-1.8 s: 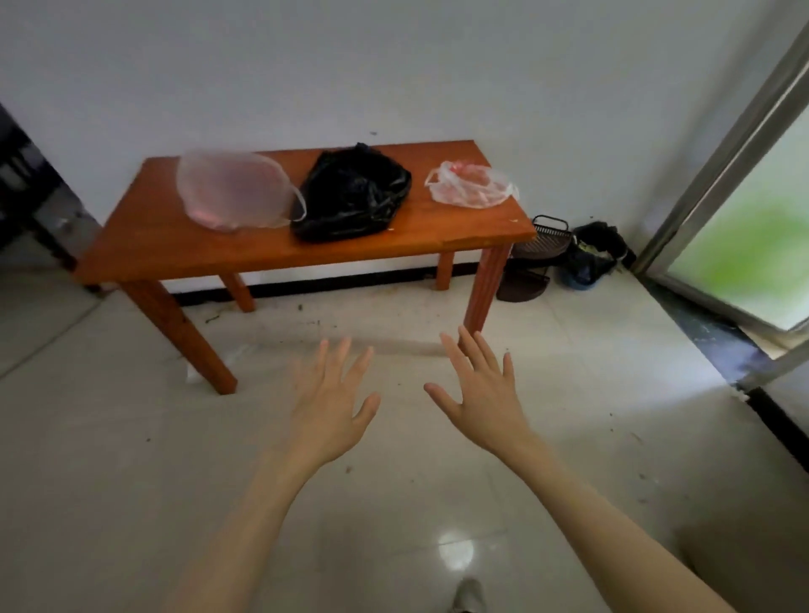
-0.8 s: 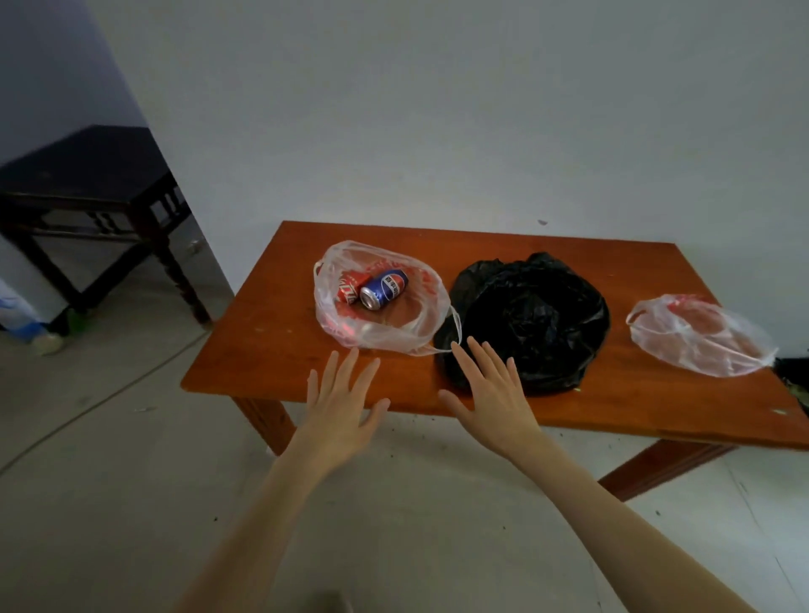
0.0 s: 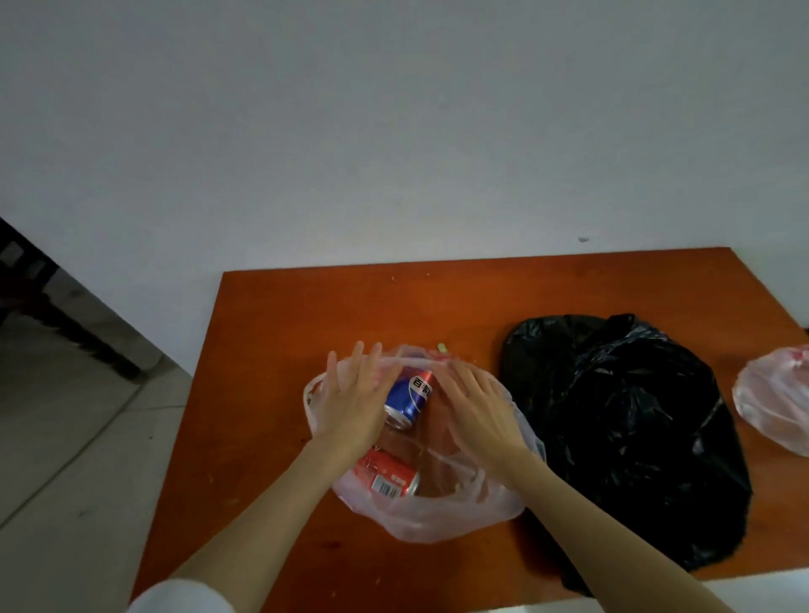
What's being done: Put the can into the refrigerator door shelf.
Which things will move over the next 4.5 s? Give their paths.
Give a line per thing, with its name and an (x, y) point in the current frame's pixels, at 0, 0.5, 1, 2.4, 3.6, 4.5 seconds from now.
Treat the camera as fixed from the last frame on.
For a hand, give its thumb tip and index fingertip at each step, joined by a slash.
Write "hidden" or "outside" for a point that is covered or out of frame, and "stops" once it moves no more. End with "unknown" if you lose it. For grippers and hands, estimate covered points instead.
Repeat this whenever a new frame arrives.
red Coca-Cola can: (363, 392) (363, 392) (363, 392) (386, 402) outside hidden
blue Pepsi can: (407, 398) (407, 398) (407, 398) (419, 413) outside hidden
large translucent plastic bag with red print: (421, 449) (414, 426) (413, 412) (410, 425) stops
left hand: (381, 408)/(402, 352) (354, 341)/(365, 342) (350, 328)/(340, 312) (404, 402)/(374, 363) outside unknown
right hand: (434, 426)/(437, 372) (436, 371)/(433, 357) (426, 336)/(424, 332) (405, 405)/(434, 403) outside unknown

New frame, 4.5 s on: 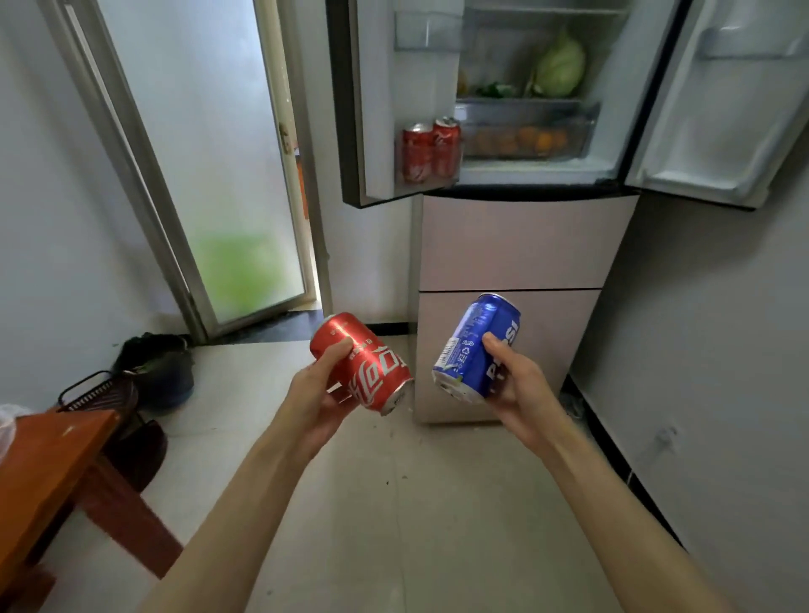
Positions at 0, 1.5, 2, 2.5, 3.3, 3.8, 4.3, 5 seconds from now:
red Coca-Cola can: (362, 363) outside (420, 6) stops
blue Pepsi can: (477, 348) outside outside (448, 11) stops
left hand: (354, 345)/(354, 350) outside outside outside (428, 20)/outside (330, 268)/(281, 218) outside unknown
right hand: (477, 338)/(463, 339) outside outside (441, 6)/outside (440, 28)/outside (361, 249)/(323, 201) outside outside

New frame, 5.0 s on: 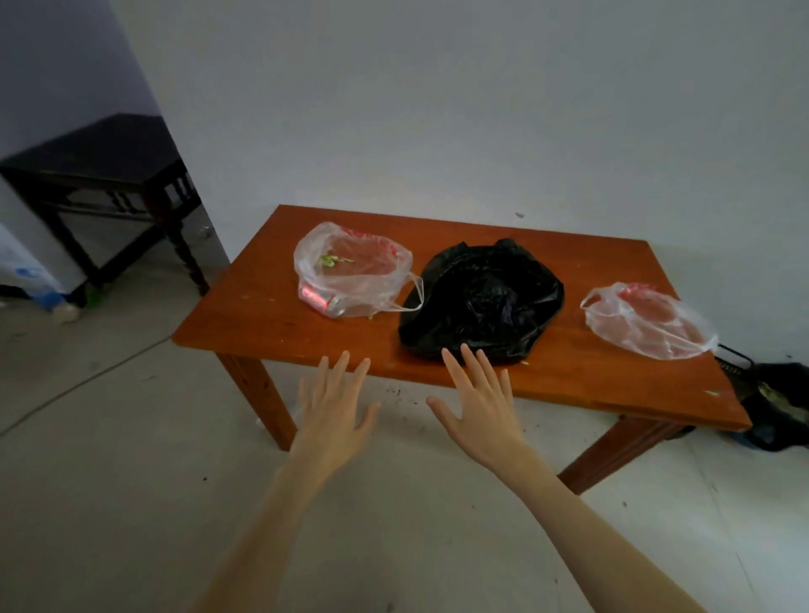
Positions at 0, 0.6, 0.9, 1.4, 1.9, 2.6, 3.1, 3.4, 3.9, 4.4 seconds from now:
red Coca-Cola can: (319, 300) (319, 300) (319, 300) (316, 290) (334, 265) (448, 210) (580, 394) outside hidden hidden
large translucent plastic bag with red print: (353, 270) (353, 270) (349, 265) (348, 274) (345, 263) (317, 228) (317, 228) hidden hidden hidden
left hand: (379, 395)/(364, 351) (309, 281)/(313, 258) (311, 279)/(321, 264) (304, 302)/(307, 293) (306, 283)/(311, 277) (376, 212)/(402, 200) (504, 335)/(552, 308) outside unknown
right hand: (428, 391)/(447, 342) (347, 268)/(356, 253) (341, 262)/(341, 269) (307, 292)/(320, 301) (325, 268)/(341, 267) (436, 192)/(456, 215) (552, 381)/(594, 387) outside unknown

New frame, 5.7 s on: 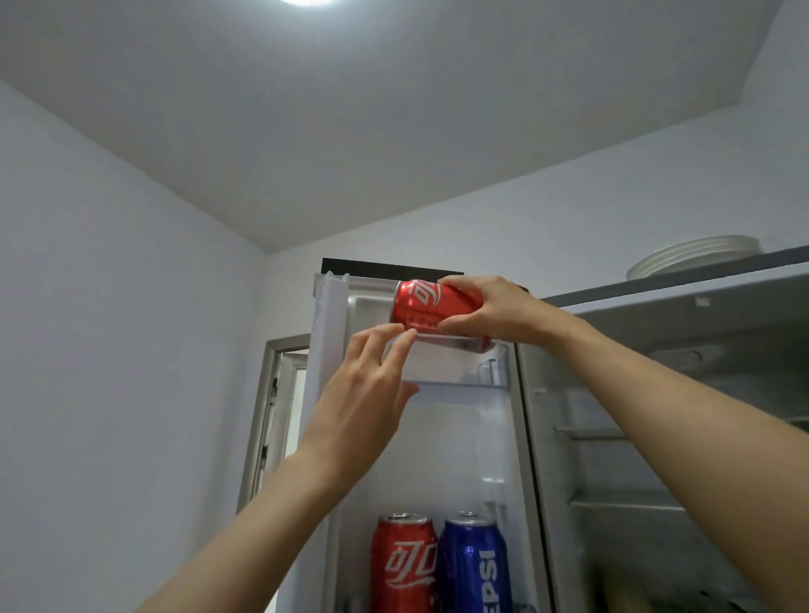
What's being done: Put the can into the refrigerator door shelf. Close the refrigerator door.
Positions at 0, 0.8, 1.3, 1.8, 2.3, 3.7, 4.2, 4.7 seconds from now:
red Coca-Cola can: (439, 312) (425, 358) (427, 353) (427, 353) hidden hidden hidden hidden
left refrigerator door: (417, 449) (417, 449) (417, 449) (444, 467) (610, 454) (621, 536) (619, 511) (653, 612)
left hand: (412, 395)/(407, 334) (399, 394)/(388, 339) (356, 417)/(316, 356) (476, 416)/(468, 363) (664, 414)/(659, 350) (743, 591)/(668, 461) (747, 575)/(675, 459) outside
right hand: (434, 326)/(430, 286) (428, 355)/(426, 330) (404, 393)/(429, 328) (528, 374)/(544, 294) (723, 398)/(707, 315) (776, 595)/(750, 484) (775, 587)/(749, 480) outside

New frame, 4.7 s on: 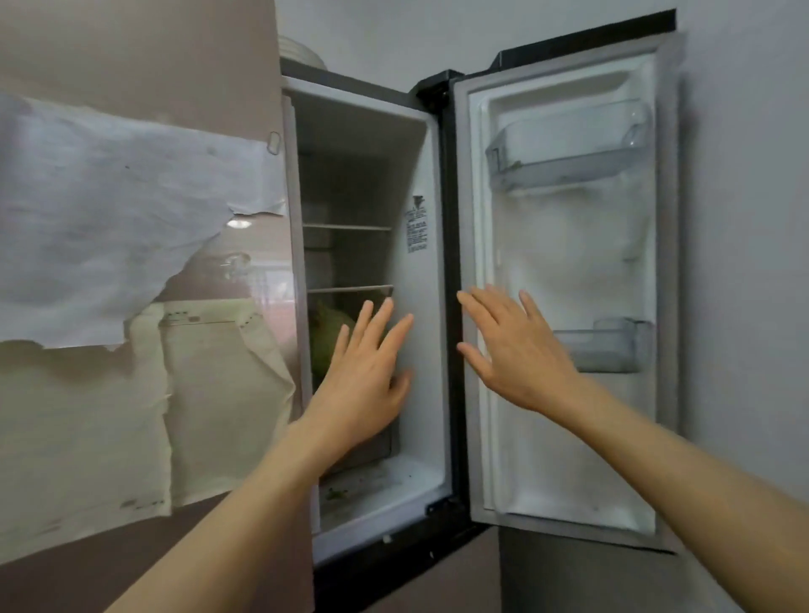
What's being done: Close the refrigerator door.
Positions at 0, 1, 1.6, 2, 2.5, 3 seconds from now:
right refrigerator door: (569, 291) (569, 291) (511, 340) (428, 341) (417, 330) (413, 337)
left hand: (412, 363)/(411, 303) (578, 374)/(548, 328) (410, 378)/(376, 330) (269, 405)/(260, 348) (200, 410)/(169, 348) (205, 402)/(172, 350)
right hand: (456, 341)/(457, 284) (625, 372)/(608, 330) (500, 389)/(499, 321) (381, 398)/(365, 341) (336, 379)/(349, 325) (319, 372)/(334, 326)

